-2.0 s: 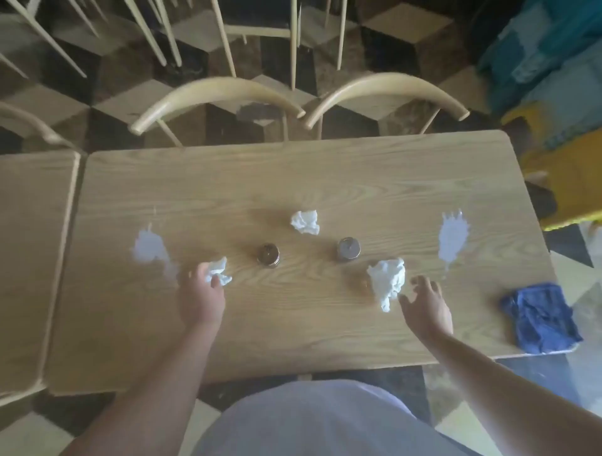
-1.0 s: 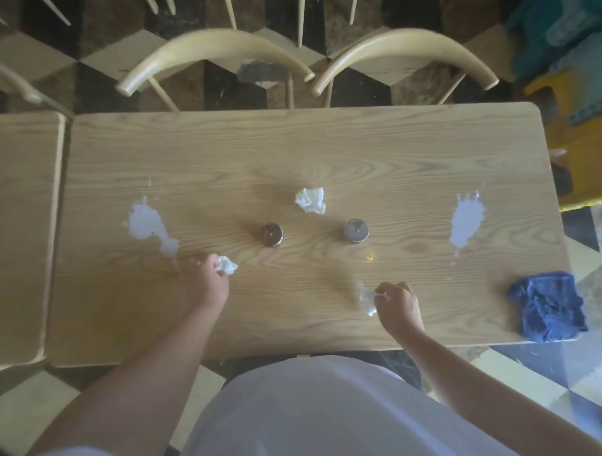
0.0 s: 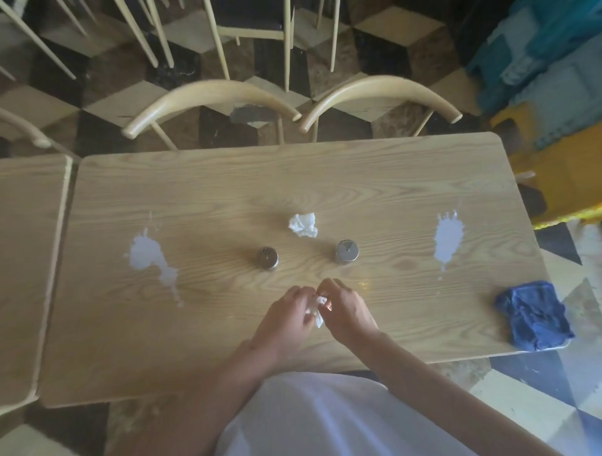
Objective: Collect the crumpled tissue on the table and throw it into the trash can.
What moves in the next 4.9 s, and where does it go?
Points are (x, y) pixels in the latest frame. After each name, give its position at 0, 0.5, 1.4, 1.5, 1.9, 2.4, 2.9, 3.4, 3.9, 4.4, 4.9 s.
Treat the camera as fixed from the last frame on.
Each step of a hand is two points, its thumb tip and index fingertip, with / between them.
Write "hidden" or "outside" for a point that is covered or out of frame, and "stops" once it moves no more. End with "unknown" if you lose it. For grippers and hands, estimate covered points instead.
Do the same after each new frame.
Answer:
small crumpled white tissue: (316, 317) (303, 297) (257, 339) (268, 341) (339, 374) outside outside outside outside outside outside
large crumpled white tissue: (322, 302) (304, 296) (260, 340) (270, 342) (340, 377) outside outside outside outside outside outside
crumpled white tissue ball: (303, 225) (303, 225) (308, 287) (322, 306) (416, 420) outside outside outside outside outside outside
left hand: (312, 314)/(316, 298) (302, 298)/(304, 293) (245, 344)/(257, 331) (256, 344)/(268, 332) (336, 371)/(342, 365) outside outside outside outside outside outside
right hand: (324, 304)/(318, 297) (317, 292)/(307, 280) (311, 283)/(314, 284) (326, 309)/(325, 308) (418, 426)/(415, 417) outside outside outside outside outside outside

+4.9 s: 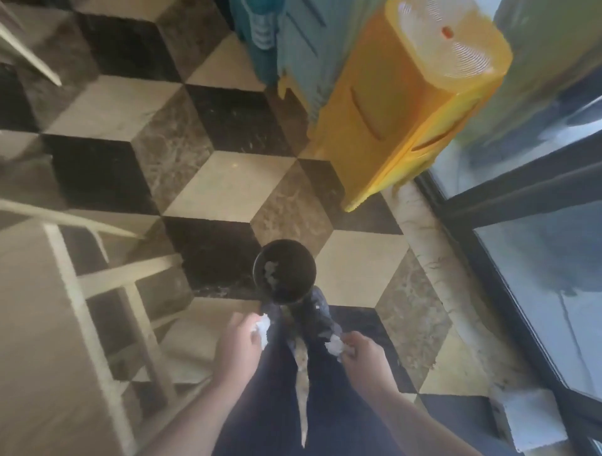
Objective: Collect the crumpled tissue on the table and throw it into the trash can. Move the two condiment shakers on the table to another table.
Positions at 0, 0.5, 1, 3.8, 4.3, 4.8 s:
small crumpled white tissue: (262, 329) (284, 291) hidden hidden hidden hidden
large crumpled white tissue: (263, 329) (284, 291) hidden hidden hidden hidden
crumpled white tissue ball: (336, 346) (301, 291) hidden hidden hidden hidden
left hand: (252, 331)/(261, 323) (277, 292)/(280, 290) (289, 335)/(272, 322) unknown
right hand: (349, 353)/(338, 344) (307, 290)/(303, 286) (328, 310)/(316, 297) unknown

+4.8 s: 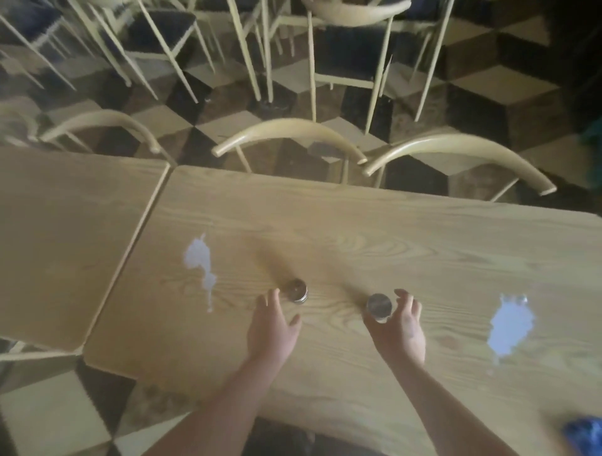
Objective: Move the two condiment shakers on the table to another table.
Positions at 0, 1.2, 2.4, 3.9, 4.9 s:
dark metal condiment shaker: (296, 291) (234, 408) outside outside outside
silver metal condiment shaker: (379, 307) (298, 349) outside (1, 306) (34, 239)
left hand: (298, 316)/(277, 293) (240, 416)/(232, 394) outside outside outside
right hand: (365, 308)/(394, 293) (292, 364)/(294, 338) outside outside/(7, 299) (10, 270)/(46, 255)

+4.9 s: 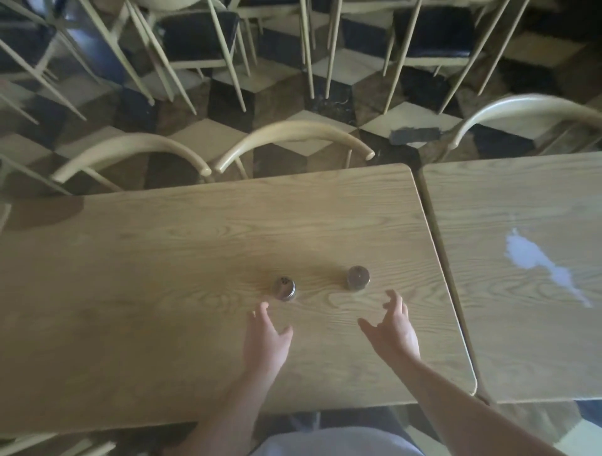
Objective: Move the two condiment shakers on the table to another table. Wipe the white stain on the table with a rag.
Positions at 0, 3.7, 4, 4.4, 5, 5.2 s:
left hand: (291, 325)/(268, 305) outside outside outside outside outside
right hand: (358, 321)/(386, 293) outside outside outside outside outside

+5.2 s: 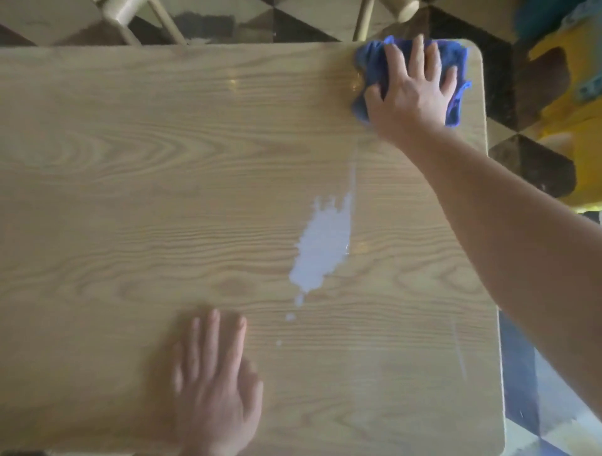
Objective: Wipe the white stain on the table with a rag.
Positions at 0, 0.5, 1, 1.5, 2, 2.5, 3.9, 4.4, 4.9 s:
blue rag: (411, 82) (411, 352) (417, 261) (387, 126) (362, 388) (356, 76) (356, 76) (169, 216) (458, 177)
right hand: (379, 88)/(393, 53) (376, 369)/(388, 322) (379, 271)/(391, 229) (350, 132)/(368, 95) (326, 403)/(334, 354) (321, 82)/(337, 48) (314, 69)/(340, 41) (154, 253)/(136, 215) (432, 162)/(471, 138)

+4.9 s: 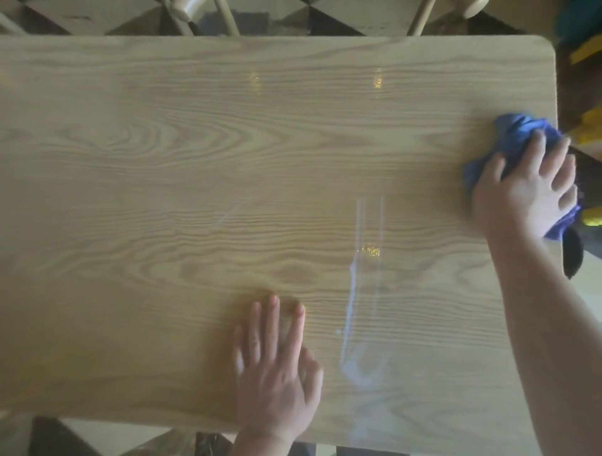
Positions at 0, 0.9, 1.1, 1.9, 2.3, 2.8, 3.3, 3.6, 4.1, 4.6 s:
blue rag: (522, 176) (428, 208) (508, 263) (252, 274) (518, 324) (216, 331) (506, 408) (433, 384) (291, 389) (525, 414)
left hand: (307, 359)/(295, 308) (308, 357)/(298, 307) (304, 352)/(296, 307) (204, 435)/(185, 394) (270, 403)/(253, 360) (216, 451)/(203, 415) (237, 450)/(216, 400) (234, 455)/(220, 403) outside/(192, 423) outside/(223, 410)
right hand: (500, 159)/(542, 136) (391, 212)/(412, 177) (476, 247)/(516, 223) (225, 304)/(226, 262) (481, 309)/(519, 280) (188, 367)/(188, 319) (463, 405)/(493, 364) (386, 375)/(426, 340) (264, 423)/(261, 374) (488, 422)/(496, 370)

